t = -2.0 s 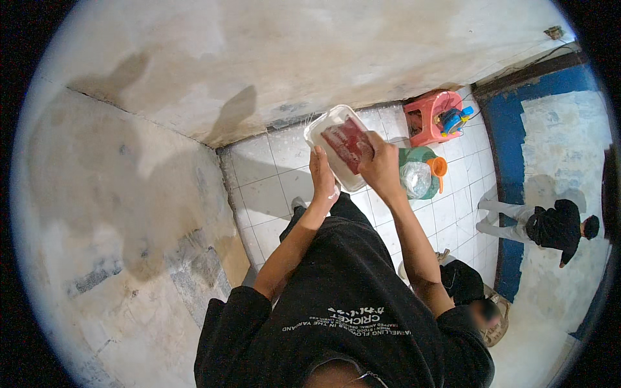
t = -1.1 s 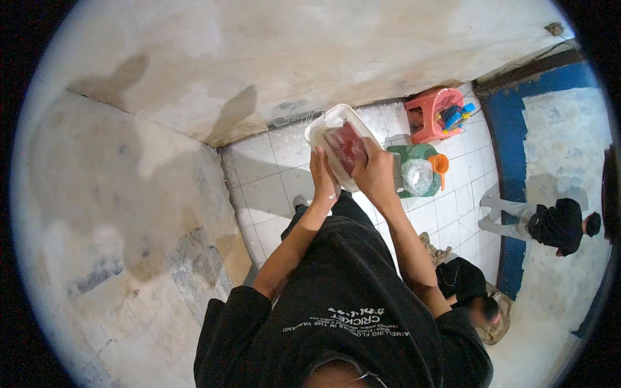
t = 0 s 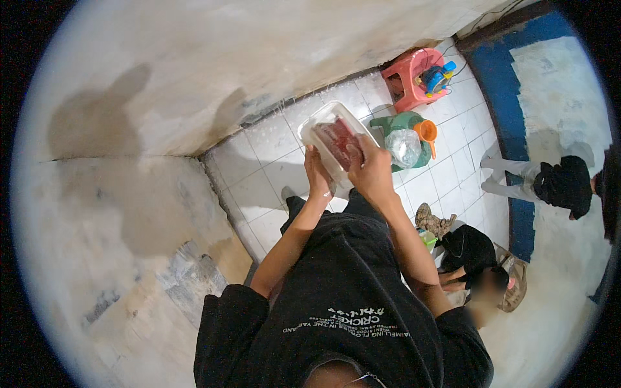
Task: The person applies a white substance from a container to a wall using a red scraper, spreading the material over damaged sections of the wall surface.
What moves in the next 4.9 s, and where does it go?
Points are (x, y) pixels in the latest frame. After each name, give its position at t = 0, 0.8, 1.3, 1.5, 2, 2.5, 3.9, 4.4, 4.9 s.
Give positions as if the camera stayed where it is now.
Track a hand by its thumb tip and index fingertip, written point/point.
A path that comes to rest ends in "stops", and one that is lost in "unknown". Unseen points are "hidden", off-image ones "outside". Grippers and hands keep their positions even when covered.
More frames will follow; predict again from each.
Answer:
white plastic container: (338, 144) (404, 151) (389, 155) (386, 154) (386, 157) (388, 157) (414, 143) (434, 139) (436, 142)
red plastic scraper: (339, 144) (421, 143) (424, 155) (418, 159) (407, 152) (402, 155) (425, 138) (446, 134) (447, 143)
left hand: (308, 144)/(324, 134) (389, 144)/(394, 145) (379, 143)/(382, 148) (377, 140)/(380, 146) (377, 144)/(382, 148) (379, 144)/(385, 148) (399, 130)/(408, 135) (416, 127)/(428, 130) (415, 135)/(425, 130)
right hand: (355, 150)/(354, 140) (427, 151)/(429, 146) (430, 159)/(428, 157) (424, 161)/(422, 160) (411, 157)/(410, 157) (405, 158)/(405, 158) (429, 143)/(428, 141) (448, 139)/(448, 138) (450, 146)/(451, 147)

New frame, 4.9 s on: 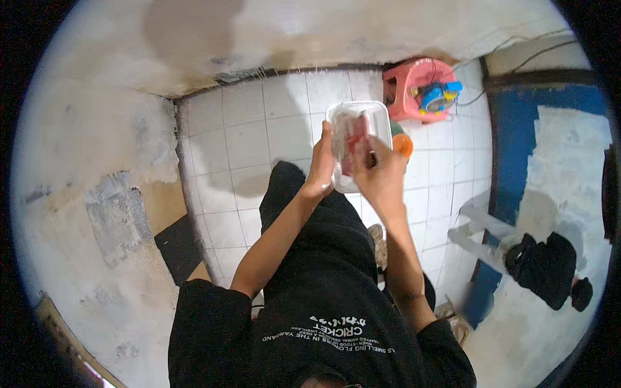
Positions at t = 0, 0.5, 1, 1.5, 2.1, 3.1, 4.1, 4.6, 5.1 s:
white plastic container: (358, 144) (293, 134) (222, 147) (197, 143) (170, 112) (159, 83) (137, 94) (113, 103) (122, 102)
red plastic scraper: (355, 143) (270, 142) (190, 156) (165, 158) (143, 114) (141, 85) (115, 96) (108, 105) (106, 109)
left hand: (323, 124)/(352, 125) (249, 124)/(289, 119) (185, 140)/(220, 127) (165, 143)/(195, 129) (141, 118)/(170, 104) (134, 89)/(161, 80) (121, 94)/(139, 81) (100, 109)/(117, 92) (109, 106)/(122, 92)
right hand: (358, 149)/(362, 151) (274, 145)/(282, 150) (191, 158)/(200, 158) (166, 155)/(174, 155) (143, 116)/(150, 115) (139, 85)/(144, 84) (116, 97)/(118, 94) (108, 107)/(110, 102) (105, 114)/(108, 100)

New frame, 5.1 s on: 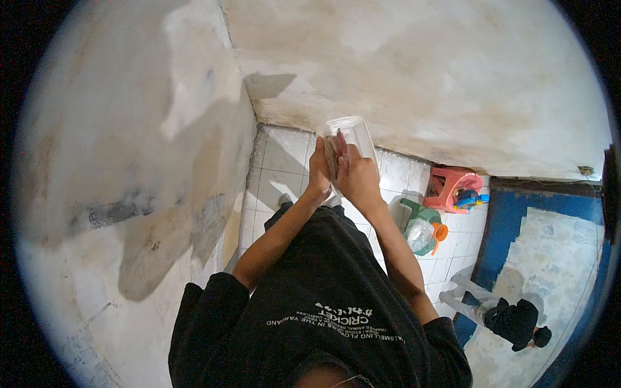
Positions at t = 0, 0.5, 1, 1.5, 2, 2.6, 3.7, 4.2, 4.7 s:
red plastic scraper: (339, 152) (334, 154) (335, 158) (343, 154) (346, 152) (352, 156) (348, 158) (347, 161) (355, 158)
right hand: (337, 159)/(345, 144) (337, 160)/(338, 157) (339, 161)/(340, 157) (345, 158)/(346, 154) (346, 157)/(348, 155) (353, 159)/(353, 155) (349, 162)/(351, 159) (354, 163)/(353, 158) (360, 159)/(361, 155)

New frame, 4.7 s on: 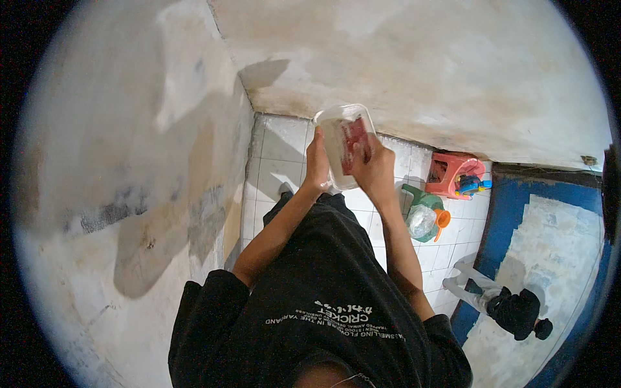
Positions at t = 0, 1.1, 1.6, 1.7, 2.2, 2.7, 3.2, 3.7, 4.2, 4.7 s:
white plastic container: (344, 145) (343, 146) (342, 146) (342, 147) (337, 143) (333, 145) stops
red plastic scraper: (354, 145) (339, 146) (336, 147) (344, 145) (332, 143) (338, 143) (340, 146) (332, 149) (343, 146) (336, 147)
left hand: (316, 127)/(342, 128) (313, 130)/(339, 132) (311, 130)/(337, 131) (310, 130)/(338, 129) (306, 129)/(330, 126) (302, 130)/(324, 127) (305, 130)/(329, 126) (299, 134)/(324, 130) (305, 133)/(328, 129) (304, 134)/(328, 130)
right hand: (359, 146)/(360, 141) (344, 153)/(345, 151) (342, 151)/(343, 150) (345, 150)/(347, 148) (341, 146)/(344, 144) (343, 146)/(345, 141) (343, 149)/(344, 144) (335, 151)/(339, 149) (345, 148)/(347, 144) (340, 151)/(342, 151)

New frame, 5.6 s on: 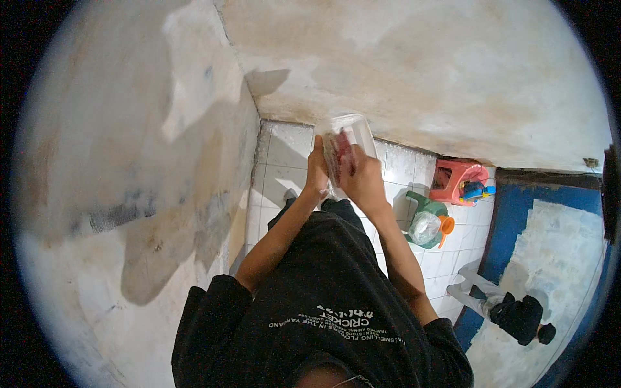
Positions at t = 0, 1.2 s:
white plastic container: (345, 153) (374, 128)
red plastic scraper: (342, 153) (382, 125)
left hand: (314, 137)/(341, 138) (348, 109)/(367, 112)
right hand: (345, 158)/(348, 158) (386, 127)/(389, 127)

